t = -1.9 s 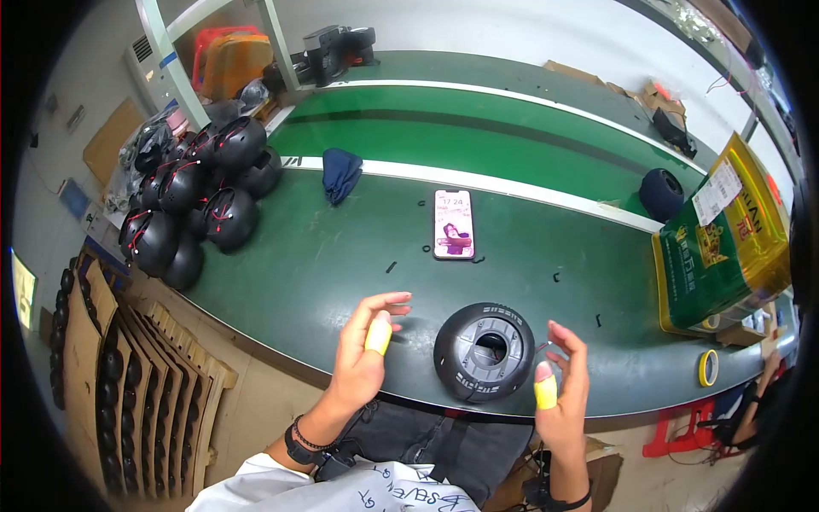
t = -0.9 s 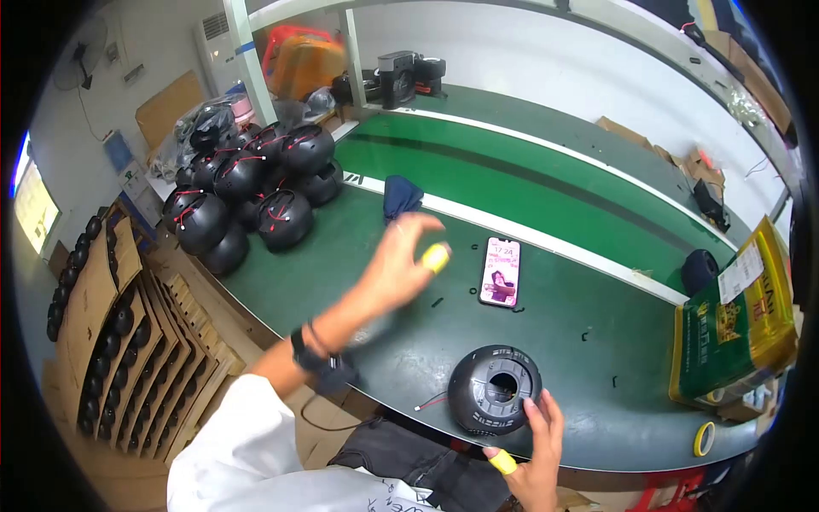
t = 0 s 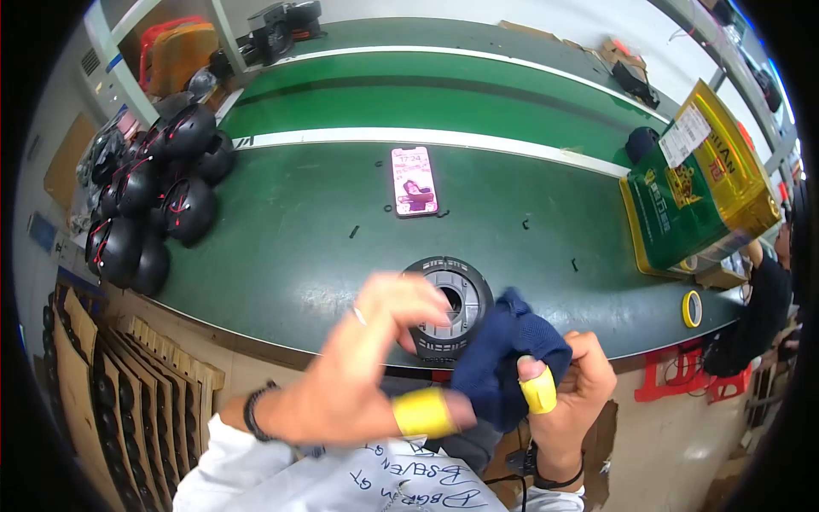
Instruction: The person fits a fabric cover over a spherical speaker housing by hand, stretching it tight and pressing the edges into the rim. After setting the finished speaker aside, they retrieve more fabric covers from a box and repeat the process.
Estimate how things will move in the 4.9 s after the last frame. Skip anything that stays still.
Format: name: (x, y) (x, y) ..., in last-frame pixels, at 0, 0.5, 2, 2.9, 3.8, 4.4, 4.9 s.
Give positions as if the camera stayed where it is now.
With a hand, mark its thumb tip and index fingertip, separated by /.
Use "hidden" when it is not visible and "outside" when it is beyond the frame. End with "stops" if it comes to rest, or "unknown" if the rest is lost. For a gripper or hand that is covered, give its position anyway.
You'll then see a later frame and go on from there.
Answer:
black spherical speaker housing: (447, 305) (447, 305) (439, 309) (447, 355) (447, 355) (451, 347) (460, 310)
navy fabric cover: (507, 358) (498, 366) (437, 377) (446, 442) (443, 425) (439, 409) (452, 374)
left hand: (451, 387)/(447, 311) (456, 357)/(463, 341) (413, 368)/(427, 354) (400, 443)/(417, 437) (382, 415)/(409, 404) (409, 397)/(404, 378) (422, 360)/(411, 339)
right hand: (508, 361)/(534, 360) (517, 415)/(542, 390) (458, 399)/(464, 385) (470, 490)/(469, 481) (491, 432)/(475, 411) (477, 403)/(490, 394) (490, 367)/(511, 356)

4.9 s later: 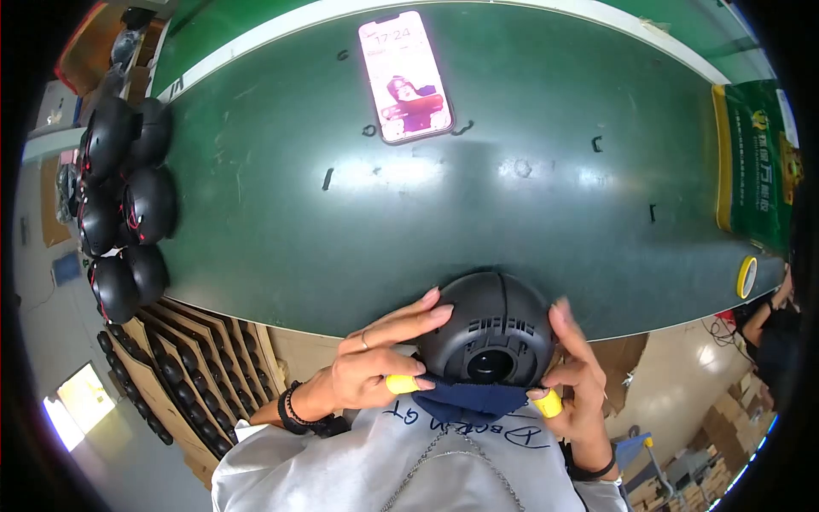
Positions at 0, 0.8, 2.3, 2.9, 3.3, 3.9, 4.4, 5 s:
black spherical speaker housing: (488, 333) (491, 288) (477, 248) (493, 307) (495, 370) (502, 326) (498, 347) (497, 323)
navy fabric cover: (471, 402) (481, 359) (485, 325) (492, 298) (497, 358) (502, 303) (499, 334) (498, 322)
left hand: (436, 388)/(421, 365) (429, 309)/(417, 302) (441, 291)/(425, 287) (444, 246)/(438, 235) (439, 381)/(469, 281) (423, 308)/(480, 242) (429, 339)/(475, 252) (432, 315)/(472, 242)
right hand: (519, 384)/(547, 371) (539, 341)/(564, 332) (555, 302)/(565, 303) (553, 247)/(559, 242) (537, 397)/(528, 284) (609, 321)/(519, 234) (625, 339)/(547, 243) (589, 314)/(516, 233)

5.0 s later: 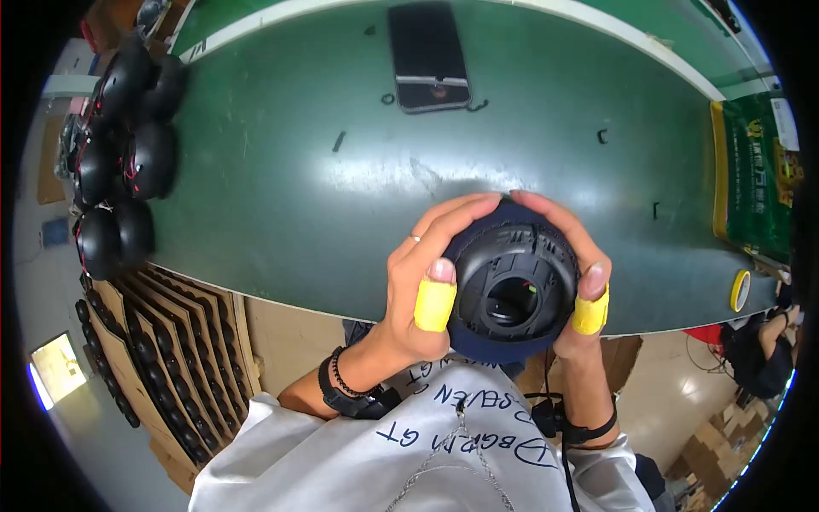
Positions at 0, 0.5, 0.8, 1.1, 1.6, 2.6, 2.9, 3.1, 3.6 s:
black spherical speaker housing: (511, 282) (500, 288) (503, 300) (511, 309) (505, 302) (563, 217) (559, 223) (580, 212) outside
navy fabric cover: (511, 282) (500, 282) (504, 292) (511, 309) (504, 306) (561, 222) (557, 227) (580, 212) outside
left hand: (445, 260)/(485, 200) (453, 343)/(465, 231) (455, 346)/(464, 231) (465, 309)/(474, 234) (463, 280)/(503, 225) (513, 216)/(477, 193) (485, 187)/(475, 170) (494, 173)/(514, 152) (488, 154)/(501, 115)
right hand: (609, 265)/(527, 203) (518, 363)/(550, 233) (516, 362)/(557, 254) (577, 344)/(609, 240) (540, 305)/(547, 241) (626, 252)/(631, 274) (623, 248)/(627, 263) (675, 210)/(629, 204) unknown

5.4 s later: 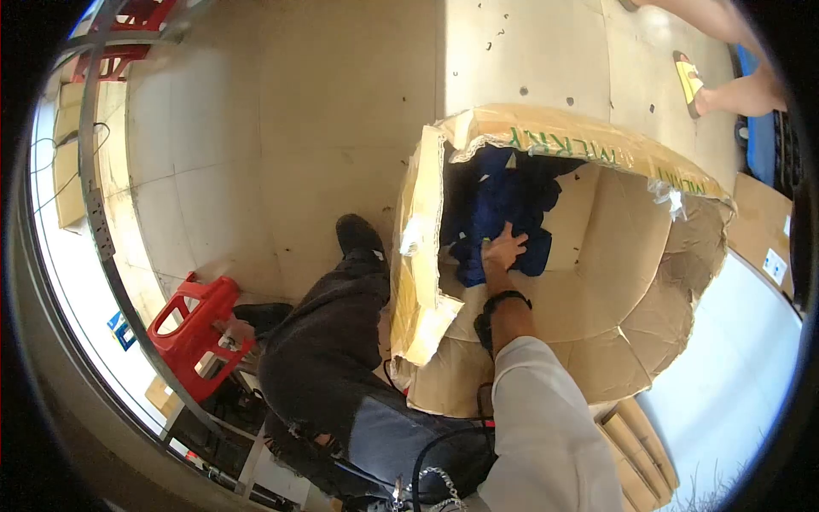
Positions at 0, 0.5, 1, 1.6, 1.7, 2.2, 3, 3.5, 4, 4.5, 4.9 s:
bunch of navy fabric covers: hidden (533, 250) (669, 501) outside outside stops

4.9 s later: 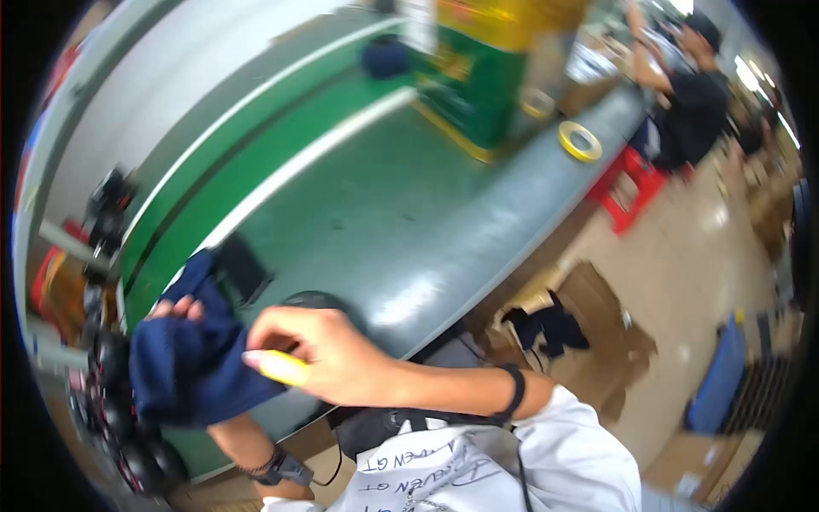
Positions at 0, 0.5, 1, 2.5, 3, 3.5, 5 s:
black spherical speaker housing: (314, 308) (314, 308) (314, 308) (314, 308) hidden hidden (354, 381)
navy fabric cover: (198, 369) (265, 350) (294, 343) (284, 340) (295, 400) hidden (364, 432)
left hand: (189, 335)/(171, 305) (257, 364)/(213, 306) (264, 347)/(250, 317) (248, 373)/(249, 347) (256, 413)/(243, 370) unknown
right hand: (252, 362)/(256, 352) (274, 307)/(290, 294) (283, 273)/(298, 278) (319, 348)/(322, 312) (327, 416)/(301, 364) unknown

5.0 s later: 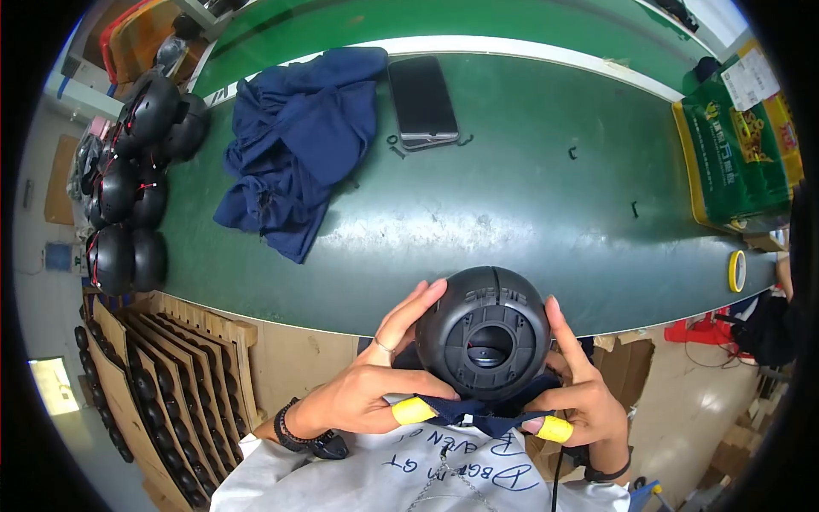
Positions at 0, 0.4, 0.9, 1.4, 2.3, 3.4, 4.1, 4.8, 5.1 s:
black spherical speaker housing: (484, 333) (483, 331) (483, 331) (483, 331) (486, 312) (492, 289) (493, 282) (492, 288) (487, 332)
navy fabric cover: (476, 412) (467, 454) (471, 403) (472, 404) (481, 364) (489, 325) (485, 315) (491, 301) (487, 316)
left hand: (438, 406)/(455, 396) (417, 463)/(426, 458) (403, 405)/(430, 398) (423, 402)/(426, 385) (433, 347)/(419, 318) (452, 314)/(438, 292) (452, 296)/(437, 284) (445, 266)/(437, 252) (443, 272)/(446, 254)
right hand: (522, 430)/(525, 412) (541, 477)/(528, 471) (525, 416)/(511, 400) (518, 411)/(518, 396) (536, 358)/(553, 346) (539, 326)/(561, 307) (531, 316)/(556, 310) (538, 278)/(557, 276) (529, 278)/(540, 273)

